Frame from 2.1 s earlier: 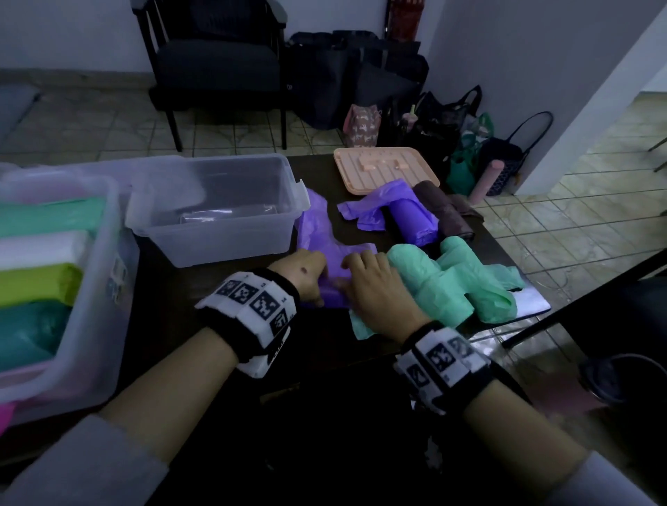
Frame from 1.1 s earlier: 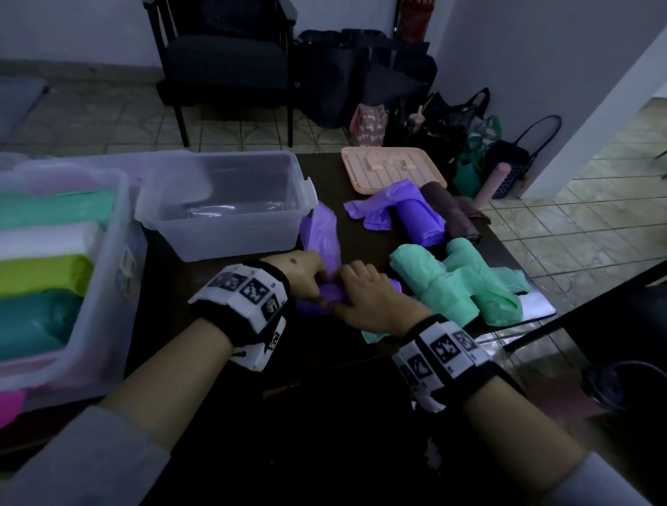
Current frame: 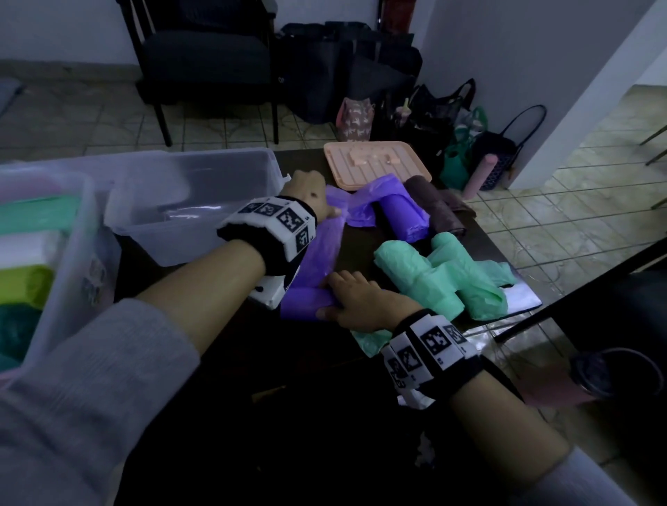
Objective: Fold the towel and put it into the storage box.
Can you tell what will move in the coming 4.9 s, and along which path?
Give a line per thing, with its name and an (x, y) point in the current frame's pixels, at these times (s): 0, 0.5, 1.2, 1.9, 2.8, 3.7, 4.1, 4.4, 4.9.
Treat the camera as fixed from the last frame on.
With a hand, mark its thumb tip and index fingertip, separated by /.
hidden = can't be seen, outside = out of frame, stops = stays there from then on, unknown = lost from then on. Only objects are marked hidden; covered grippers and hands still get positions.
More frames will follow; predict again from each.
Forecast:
purple plastic bag roll: (321, 295) (321, 298) (322, 294) (313, 285) (308, 276) (299, 280) (277, 287) (234, 224) (181, 244)
small clear plastic storage box: (198, 204) (198, 204) (198, 204) (198, 204) (198, 204) (198, 204) (198, 204) (195, 204) (212, 214)
left hand: (338, 205)/(315, 197) (315, 262)/(321, 250) (314, 301)/(319, 280) (305, 285)/(313, 264) (295, 275)/(302, 256) (286, 268)/(290, 252) (135, 200)/(105, 230) (133, 234)/(139, 237) (155, 277)/(158, 269)
right hand: (316, 312)/(323, 286) (317, 312)/(321, 288) (320, 309)/(331, 284) (312, 305)/(321, 271) (312, 290)/(319, 262) (302, 307)/(308, 269) (281, 307)/(280, 274) (230, 238)/(233, 209) (189, 259)/(197, 221)

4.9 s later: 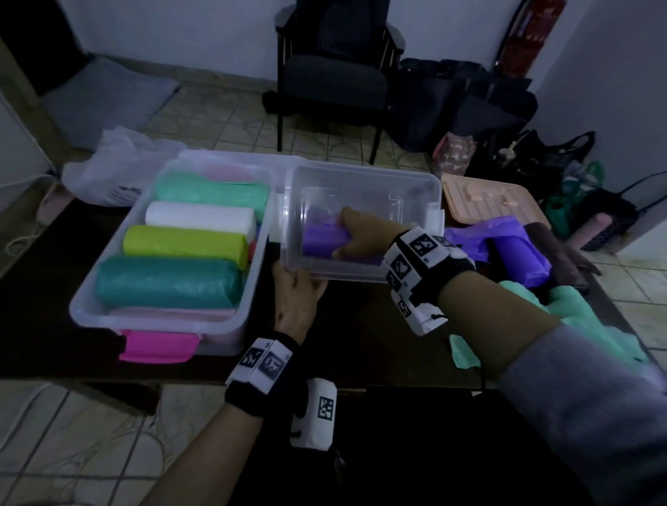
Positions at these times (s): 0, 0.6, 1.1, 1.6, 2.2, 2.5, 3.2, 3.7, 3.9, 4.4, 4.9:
purple plastic bag roll: (333, 241) (320, 247) (345, 251) stops
mint green plastic bag roll: (521, 298) (521, 298) (521, 298) (521, 298) (535, 322) (523, 323) (526, 244) (489, 319) (482, 324) (471, 341) (473, 343)
left hand: (304, 263)/(299, 257) (304, 267)/(300, 251) (305, 239)/(312, 236) (303, 219)/(302, 233) (441, 322)/(421, 289) (440, 322)/(422, 290) (447, 295)/(431, 279) (470, 308)/(463, 302) (447, 270)/(433, 280) (456, 302)/(428, 285) (494, 253)/(451, 276)
right hand: (332, 255)/(341, 224) (320, 248)/(324, 233) (409, 215)/(432, 190) (423, 224)/(423, 216) (506, 309)/(532, 293) (499, 329)/(515, 294) (538, 214)/(545, 221) (492, 288)/(512, 304) (497, 301)/(496, 288) (488, 362)/(468, 321) (469, 377)/(461, 330)

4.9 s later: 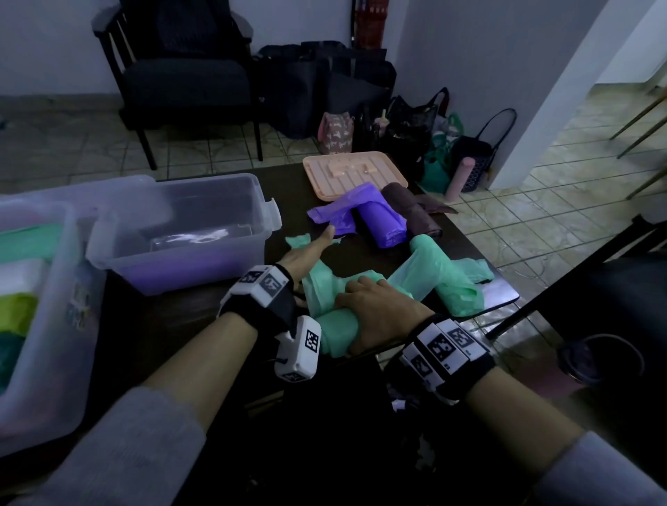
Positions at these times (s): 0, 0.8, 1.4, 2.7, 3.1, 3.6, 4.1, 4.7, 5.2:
mint green plastic bag roll: (338, 318) (340, 319) (327, 316) (320, 324) (320, 319) (325, 310) (317, 306) (316, 298) (309, 299)
left hand: (336, 226)/(318, 257) (334, 212)/(325, 213) (319, 192)/(304, 194) (304, 283)/(309, 256) (315, 282)/(309, 254) (313, 333)/(319, 295) (310, 314)/(314, 286) (302, 312)/(315, 278) (301, 294)/(312, 276)
right hand: (343, 352)/(332, 308) (344, 356)/(334, 310) (334, 340)/(322, 308) (328, 346)/(316, 304) (323, 342)/(314, 296) (319, 308)/(316, 291) (321, 319)/(320, 281) (318, 303)/(324, 276) (312, 303)/(312, 277)

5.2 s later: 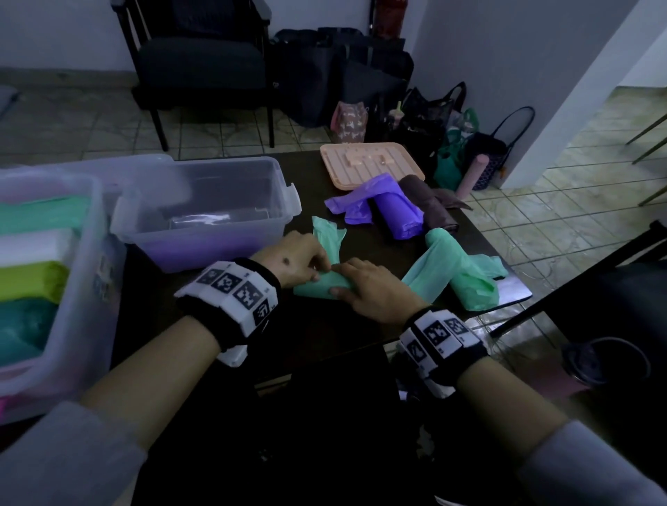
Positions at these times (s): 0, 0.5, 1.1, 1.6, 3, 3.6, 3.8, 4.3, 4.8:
mint green plastic bag roll: (329, 284) (329, 287) (328, 273) (323, 278) (204, 197) (193, 222) (192, 222) (194, 218) (210, 221)
left hand: (319, 280)/(330, 262) (321, 276)/(326, 261) (312, 288)/(317, 257) (306, 294)/(317, 263) (163, 269)/(143, 255) (163, 281)/(146, 268) (164, 279)/(147, 263) (162, 274)/(147, 261) (160, 247)/(148, 242)
right hand: (329, 289)/(329, 264) (329, 278)/(334, 269) (327, 293)/(327, 256) (316, 313)/(320, 260) (192, 221)/(194, 185) (173, 220)/(181, 198) (174, 217)/(184, 204) (175, 223)/(167, 194) (289, 198)/(292, 189)

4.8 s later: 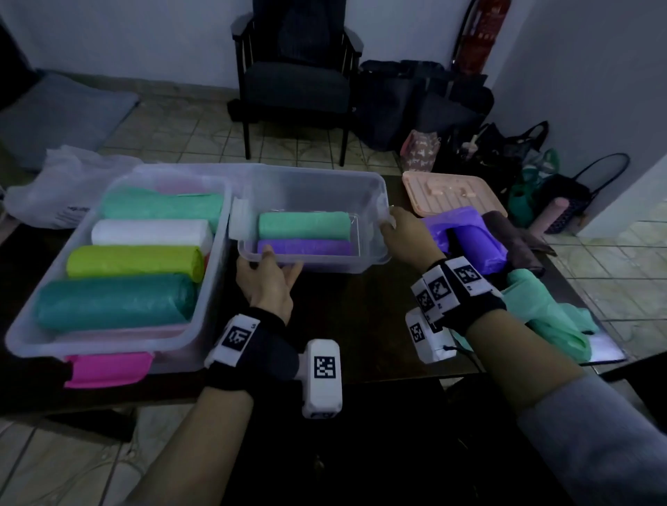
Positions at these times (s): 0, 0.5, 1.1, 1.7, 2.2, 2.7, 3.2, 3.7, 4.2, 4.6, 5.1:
mint green plastic bag roll: (547, 313) (547, 313) (547, 313) (493, 307) (450, 302) (452, 314) (451, 290) (454, 300) (447, 303) (446, 305) (443, 322)
left hand: (269, 247)/(256, 241) (272, 230)/(264, 231) (390, 273)/(385, 272) (412, 326)/(395, 289) (396, 309)/(388, 285) (421, 324)/(439, 285) (424, 267)/(419, 287) (444, 314)/(433, 276) (422, 276)/(429, 272) (421, 237)/(406, 262) (441, 282)/(428, 276)
right hand: (384, 219)/(385, 211) (382, 219)/(378, 215) (443, 240)/(451, 226) (482, 290)/(498, 285) (467, 240)/(467, 246) (476, 266)/(468, 287) (480, 261)/(469, 273) (479, 277)/(480, 286) (458, 322)/(457, 283) (467, 335)/(464, 295) (443, 353)/(427, 314)

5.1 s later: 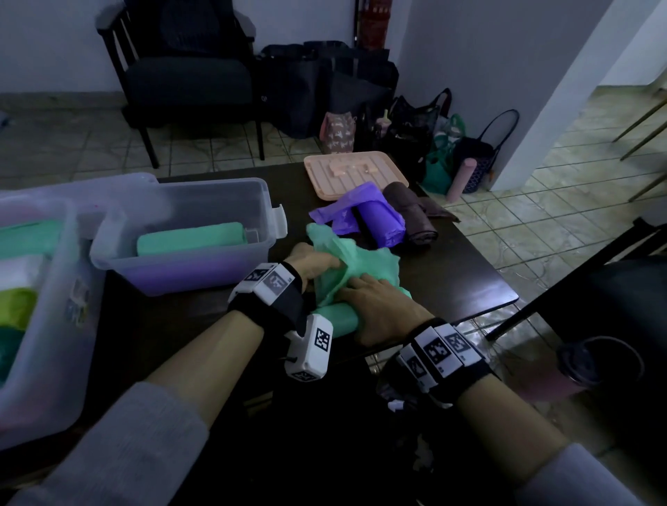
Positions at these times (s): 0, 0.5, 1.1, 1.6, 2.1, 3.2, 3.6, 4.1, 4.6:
mint green plastic bag roll: (346, 305) (347, 317) (340, 319) (332, 320) (335, 321) (339, 304) (327, 307) (327, 297) (318, 300)
left hand: (341, 265)/(332, 260) (319, 188)/(318, 188) (343, 287)/(326, 258) (327, 285)/(324, 254) (340, 288)/(323, 254) (320, 324)/(331, 290) (314, 321)/(320, 301) (311, 314)/(325, 277) (310, 301)/(317, 274)
right hand: (351, 335)/(333, 300) (355, 344)/(334, 311) (350, 342)/(335, 309) (339, 341)/(322, 304) (344, 344)/(330, 299) (333, 290)/(341, 288) (335, 336)/(331, 296) (327, 308)/(332, 278) (323, 303)/(321, 282)

